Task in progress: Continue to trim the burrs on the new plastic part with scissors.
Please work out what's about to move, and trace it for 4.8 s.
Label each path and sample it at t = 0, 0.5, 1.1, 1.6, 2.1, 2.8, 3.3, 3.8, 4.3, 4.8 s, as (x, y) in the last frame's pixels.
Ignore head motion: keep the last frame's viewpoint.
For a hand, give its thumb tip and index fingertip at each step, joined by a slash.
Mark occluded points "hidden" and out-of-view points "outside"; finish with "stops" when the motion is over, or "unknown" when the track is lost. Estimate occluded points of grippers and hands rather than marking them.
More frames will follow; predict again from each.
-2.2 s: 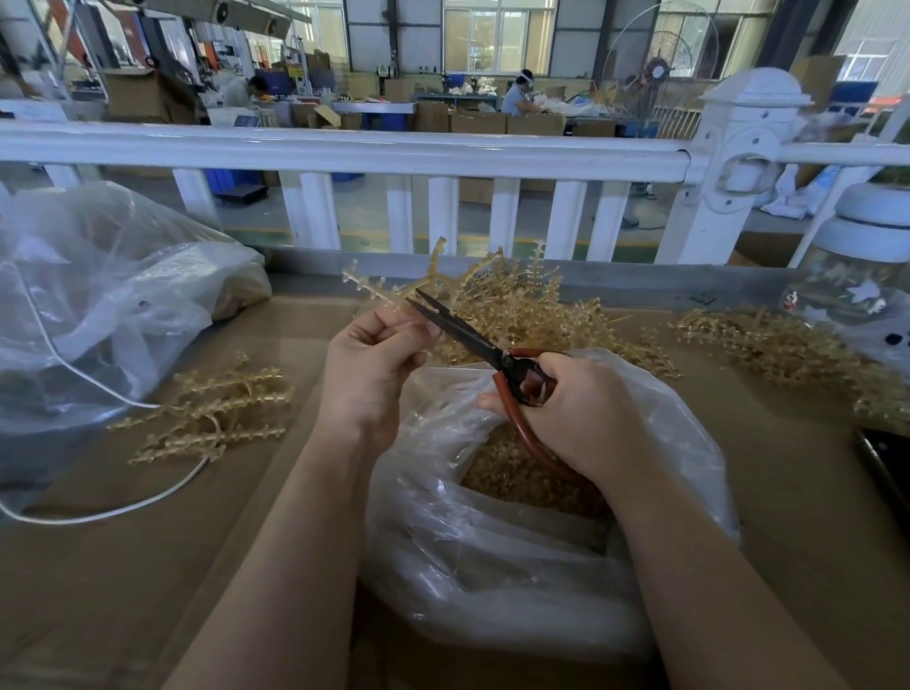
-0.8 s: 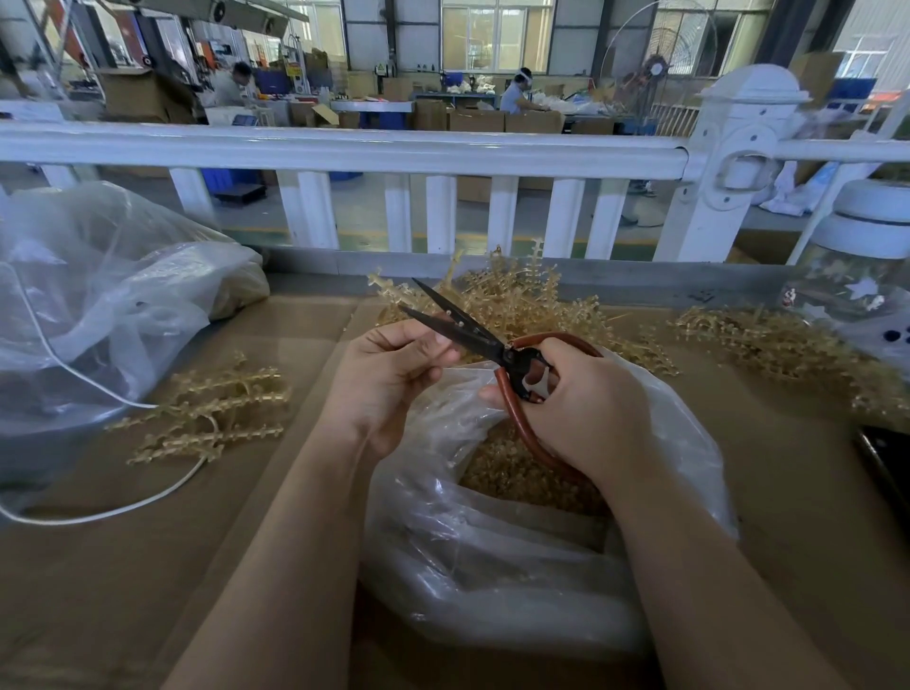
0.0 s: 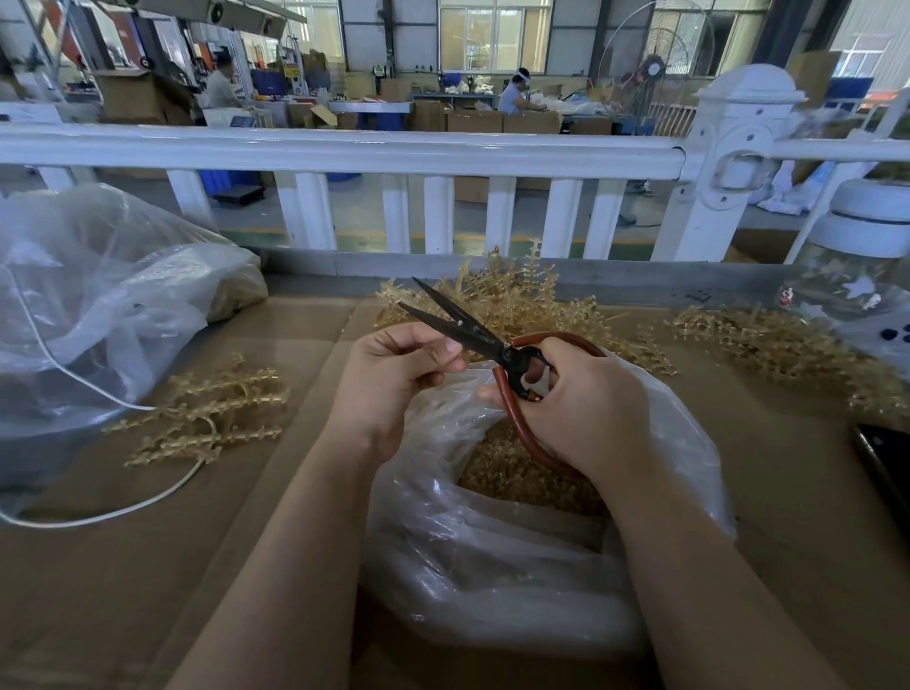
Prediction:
golden plastic sprig: (435, 320) (442, 322) (442, 327) (440, 327) (441, 328) (464, 337) (464, 330) (456, 324) stops
left hand: (460, 346)/(458, 345) (451, 336)/(447, 338) (448, 342)/(460, 335) (445, 342)/(447, 345) (447, 349)/(451, 347) (489, 366)/(483, 354) (459, 341)/(461, 340) (446, 342)/(450, 348) (456, 338)/(460, 335) (462, 341)/(458, 342)
right hand: (479, 380)/(522, 378) (482, 379)/(520, 375) (479, 384)/(524, 377) (479, 380)/(517, 378) (483, 377)/(494, 379) (488, 370)/(499, 379) (481, 367)/(505, 373) (472, 387)/(510, 374) (476, 379)/(519, 375) (475, 381)/(520, 376)

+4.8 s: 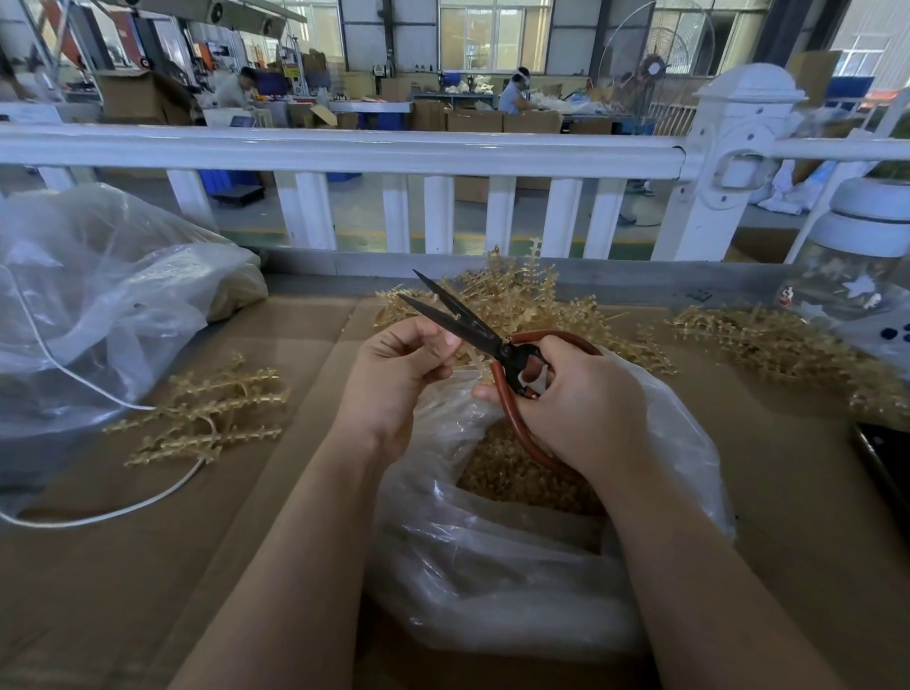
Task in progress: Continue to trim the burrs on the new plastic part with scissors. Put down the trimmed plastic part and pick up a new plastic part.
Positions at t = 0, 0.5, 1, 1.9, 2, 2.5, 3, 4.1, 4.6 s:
red-handled scissors: (506, 353) (508, 357) (504, 358) (502, 363) (507, 355) (521, 340) (523, 343) (513, 358) (517, 350)
golden plastic sprig: (452, 327) (439, 329) (439, 330) (439, 333) (425, 339) (388, 352) (243, 374) (258, 380) (258, 380)
left hand: (461, 340)/(457, 341) (429, 325)/(439, 317) (438, 333)/(450, 320) (424, 328)/(438, 323) (404, 332)/(416, 327) (362, 332)/(353, 324) (227, 370)/(224, 360) (428, 380)/(417, 371) (399, 338)/(394, 333)
right hand: (475, 380)/(520, 375) (476, 384)/(519, 378) (471, 388)/(505, 368) (468, 391)/(507, 383) (475, 385)/(514, 383) (490, 364)/(519, 363) (492, 367)/(527, 374) (486, 377)/(526, 381) (487, 374)/(522, 380)

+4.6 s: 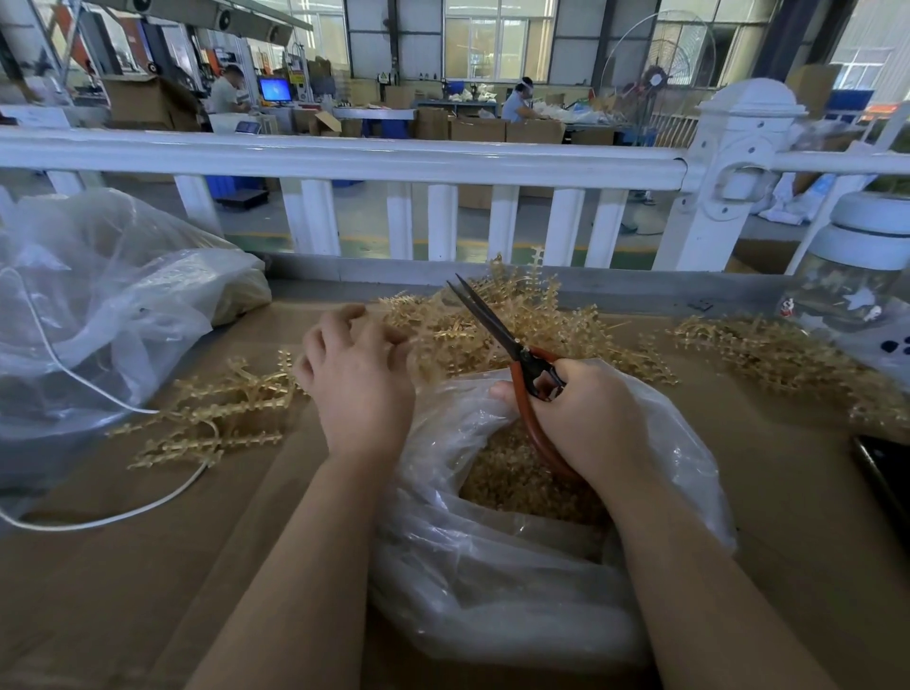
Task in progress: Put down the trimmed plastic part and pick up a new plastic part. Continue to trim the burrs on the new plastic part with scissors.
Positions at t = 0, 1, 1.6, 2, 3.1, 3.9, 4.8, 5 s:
red-handled scissors: (520, 357) (579, 319) (571, 318) (538, 332) (533, 348) (510, 370) stops
golden plastic sprig: (412, 341) (493, 345) (479, 354) (464, 342) (412, 329) (400, 323) stops
left hand: (403, 344)/(398, 338) (461, 324)/(408, 279) (519, 398)/(517, 377) (499, 371)/(489, 365) (469, 348)/(463, 336) (454, 341)/(454, 331) stops
right hand: (490, 380)/(525, 387) (528, 359)/(529, 353) (513, 361)/(527, 355) (494, 374)/(507, 366) (499, 372)/(520, 373) (482, 399)/(507, 375) (485, 406)/(513, 408) (488, 405)/(516, 409)

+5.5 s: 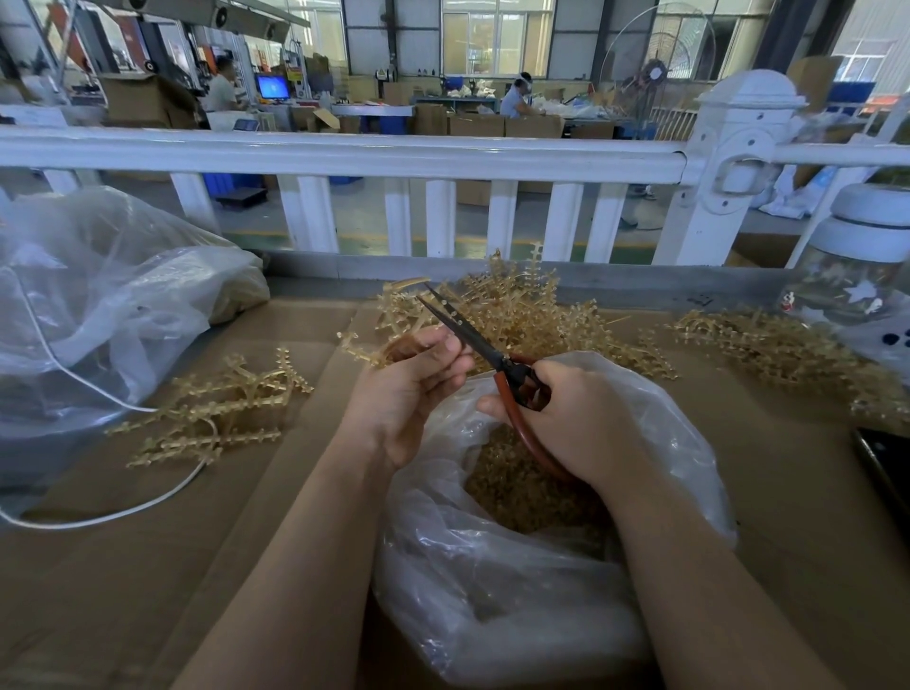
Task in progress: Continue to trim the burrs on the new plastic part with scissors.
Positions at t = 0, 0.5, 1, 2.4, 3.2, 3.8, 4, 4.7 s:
red-handled scissors: (506, 368) (505, 372) (505, 368) (504, 362) (507, 358) (525, 336) (548, 326) (529, 338)
golden plastic sprig: (404, 324) (399, 324) (395, 324) (406, 327) (408, 328) (448, 339) (454, 347) (446, 327)
left hand: (460, 346)/(459, 334) (453, 335)/(455, 339) (453, 340)/(448, 333) (467, 346)/(452, 336) (467, 347)/(459, 337) (507, 358)/(501, 358) (420, 303)/(484, 326) (464, 329)/(454, 345)
right hand: (478, 402)/(525, 411) (479, 397)/(509, 414) (474, 403)/(523, 409) (475, 389)/(508, 376) (476, 391)/(513, 378) (493, 369)/(499, 371) (511, 359)/(515, 360) (491, 363)/(516, 364)

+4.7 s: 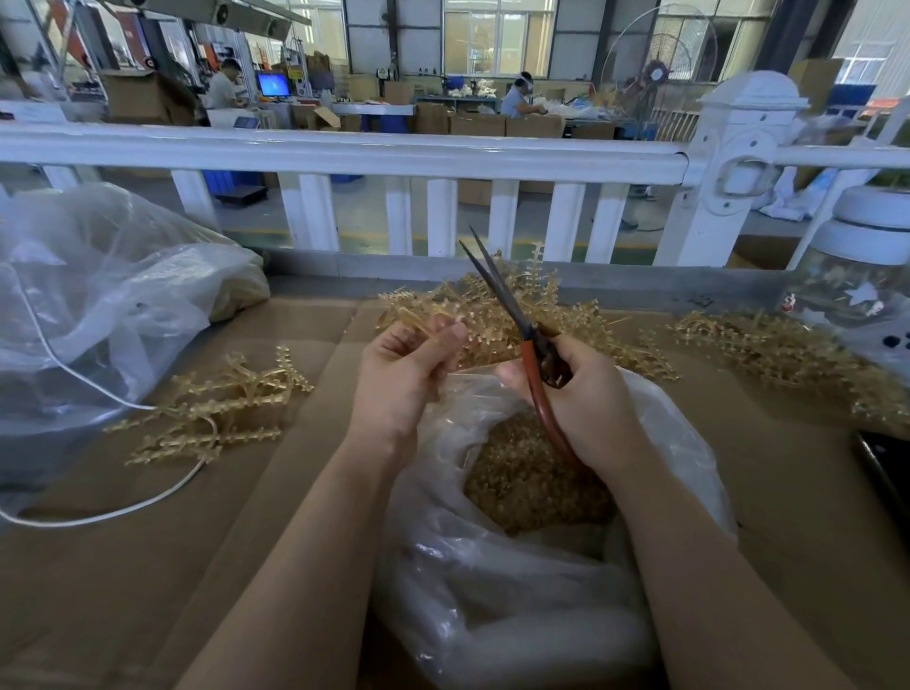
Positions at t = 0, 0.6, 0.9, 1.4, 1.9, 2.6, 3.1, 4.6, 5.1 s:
red-handled scissors: (530, 339) (511, 358) (512, 361) (510, 361) (514, 359) stops
golden plastic sprig: (448, 327) (440, 326) (439, 325) (441, 321) (446, 330) (443, 331) (433, 340) (442, 343) (454, 360)
left hand: (466, 330)/(456, 345) (454, 336)/(439, 354) (456, 337)/(442, 357) (441, 324)/(430, 358) (462, 339)/(458, 343) (469, 342)/(457, 349) (447, 322)/(455, 322) (442, 321)/(450, 325) (456, 329)/(464, 343)
right hand: (493, 364)/(517, 365) (481, 388)/(513, 370) (481, 388)/(509, 376) (476, 393)/(502, 371) (482, 385)/(518, 378) (484, 391)/(513, 385) (481, 389)/(510, 376) (485, 385)/(526, 375) (486, 382)/(524, 365)

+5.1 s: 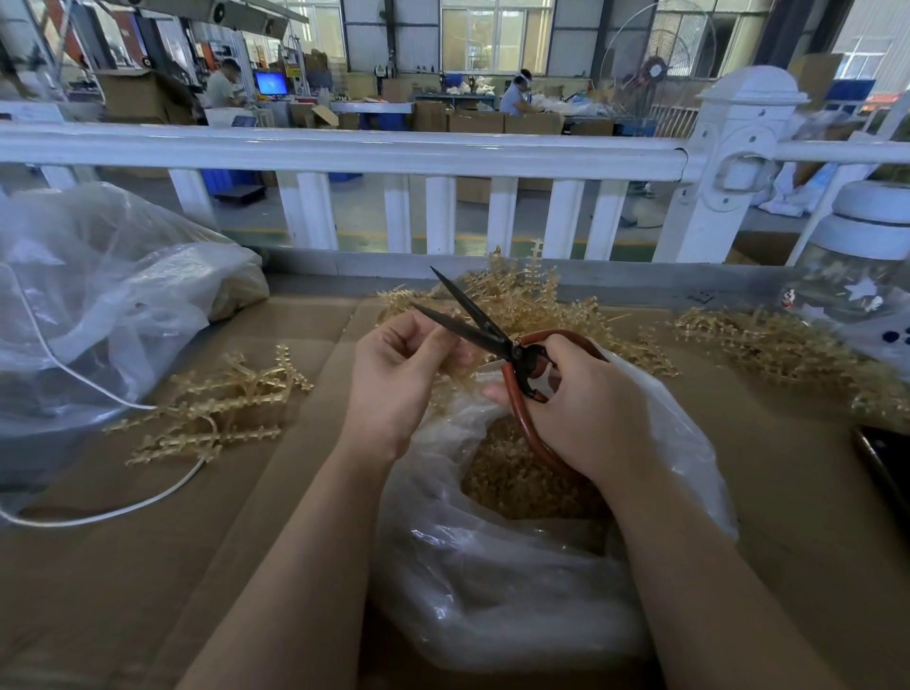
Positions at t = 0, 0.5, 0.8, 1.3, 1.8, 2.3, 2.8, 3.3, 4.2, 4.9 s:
red-handled scissors: (513, 353) (513, 355) (513, 353) (514, 353) (514, 354) (516, 352) (512, 354) (508, 356) (542, 323) (518, 338)
golden plastic sprig: (452, 359) (455, 369) (454, 370) (454, 367) (446, 353) (451, 354) (450, 360) (447, 363) (460, 365) (468, 373)
left hand: (454, 327)/(462, 341) (456, 336)/(476, 328) (456, 335)/(476, 328) (455, 331)/(471, 334) (433, 319)/(438, 299) (450, 327)/(449, 321) stops
right hand: (484, 379)/(522, 363) (486, 379)/(521, 364) (483, 375)/(525, 365) (482, 379)/(531, 385) (484, 382)/(520, 373) (490, 377)/(522, 365) (490, 375)/(526, 376) (478, 380)/(516, 373) (504, 342)/(516, 362) (487, 375)/(500, 370)

